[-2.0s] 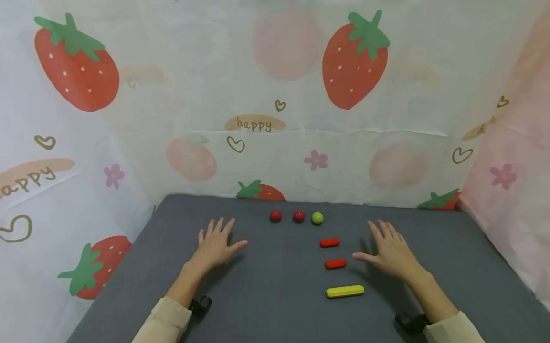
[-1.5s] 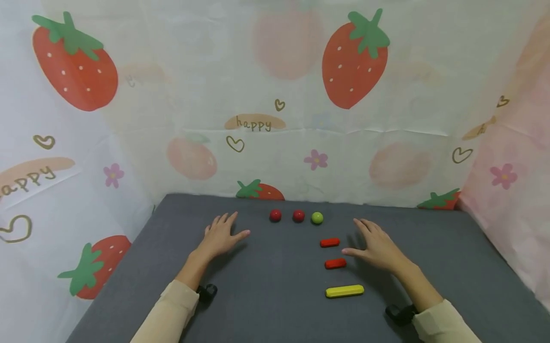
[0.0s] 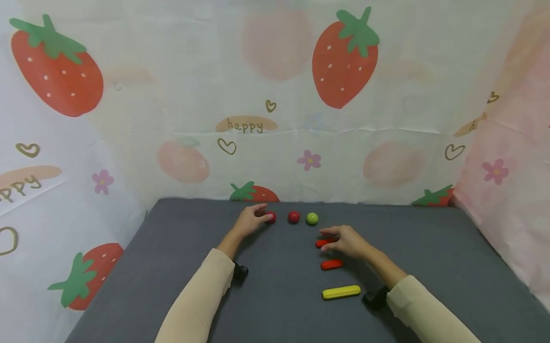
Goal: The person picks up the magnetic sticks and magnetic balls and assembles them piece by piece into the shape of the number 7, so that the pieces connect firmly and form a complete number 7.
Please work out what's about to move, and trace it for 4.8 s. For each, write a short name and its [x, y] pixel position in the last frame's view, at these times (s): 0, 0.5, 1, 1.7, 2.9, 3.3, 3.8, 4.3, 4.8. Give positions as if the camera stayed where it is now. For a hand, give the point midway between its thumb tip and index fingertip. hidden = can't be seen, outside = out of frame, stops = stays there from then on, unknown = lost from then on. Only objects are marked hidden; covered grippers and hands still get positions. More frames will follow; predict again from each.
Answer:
red magnetic ball: [271, 218] [271, 218] [271, 218] [279, 224] [288, 241] stops
short red magnetic stick: [325, 244] [325, 244] [324, 244] [325, 244] [324, 237] [310, 236] [303, 239] stops
left hand: [267, 207] [271, 211] [270, 212] [277, 219] [285, 235] stops
right hand: [314, 235] [314, 238] [314, 240] [314, 239] [314, 234] [301, 234] [293, 236] stops

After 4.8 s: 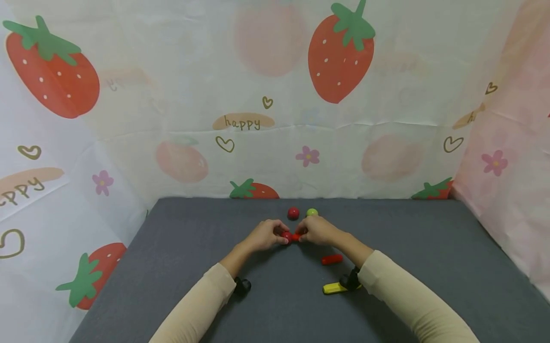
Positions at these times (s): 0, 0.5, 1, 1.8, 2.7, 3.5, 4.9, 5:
right hand: [292, 234] [292, 234] [296, 226] [301, 211] [304, 208] [304, 210] stops

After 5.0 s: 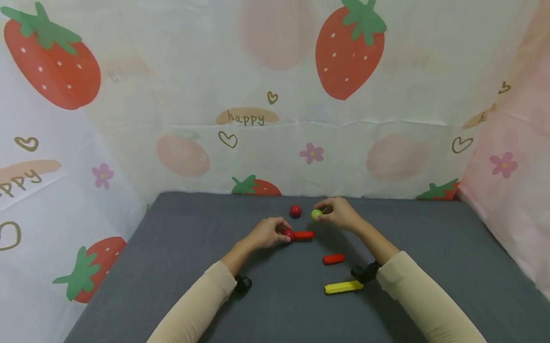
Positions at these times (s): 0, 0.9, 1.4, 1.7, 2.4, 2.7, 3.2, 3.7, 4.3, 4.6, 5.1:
green magnetic ball: [316, 214] [321, 229] [321, 234] stops
right hand: [309, 212] [314, 224] [314, 229] [312, 230] [312, 231] [312, 230] [315, 230] [318, 230] [323, 243] [324, 253] [322, 255]

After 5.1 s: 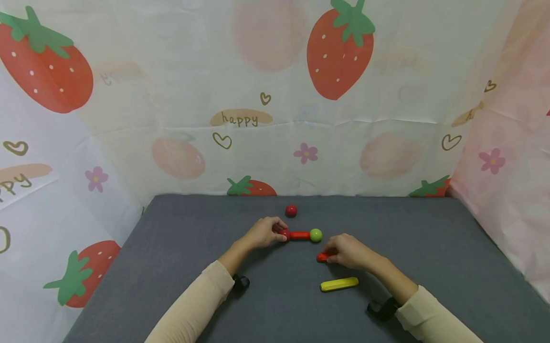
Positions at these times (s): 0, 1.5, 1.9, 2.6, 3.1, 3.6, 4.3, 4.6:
short red magnetic stick: [327, 256] [294, 298] stops
long yellow magnetic stick: [339, 284] [339, 284] [339, 284] [339, 284] [338, 284] [339, 285] [335, 281] [332, 273]
right hand: [318, 253] [289, 291] [289, 291] [303, 268] [320, 276] [326, 281] [322, 276] [320, 266]

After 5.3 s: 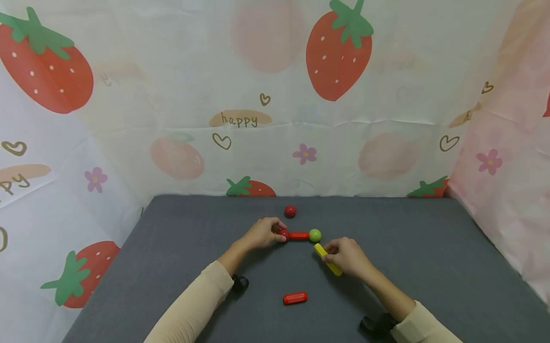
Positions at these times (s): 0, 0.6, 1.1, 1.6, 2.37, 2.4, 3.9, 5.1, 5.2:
long yellow magnetic stick: [328, 260] [314, 270] [319, 267] [322, 260] [322, 257] [322, 257] [317, 257] stops
right hand: [316, 251] [305, 257] [306, 258] [311, 251] [312, 250] [312, 250] [312, 243] [311, 230] [310, 228]

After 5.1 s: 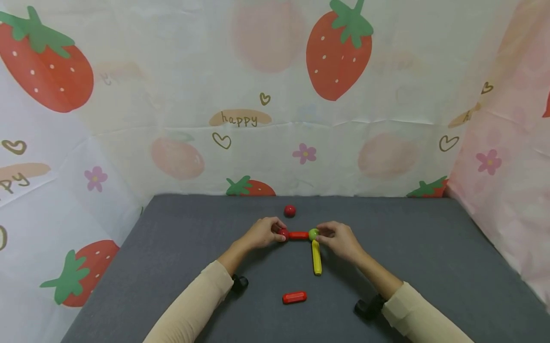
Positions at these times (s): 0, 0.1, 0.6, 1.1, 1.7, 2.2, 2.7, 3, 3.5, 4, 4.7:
short red magnetic stick: [295, 297] [295, 297] [295, 297] [295, 297] [295, 297] [295, 297] [295, 297] [295, 297] [297, 297] [297, 299] [302, 287]
left hand: [282, 230] [282, 230] [282, 230] [282, 230] [281, 229] [281, 231] [293, 262] [297, 278] [295, 290] [292, 293] [300, 279]

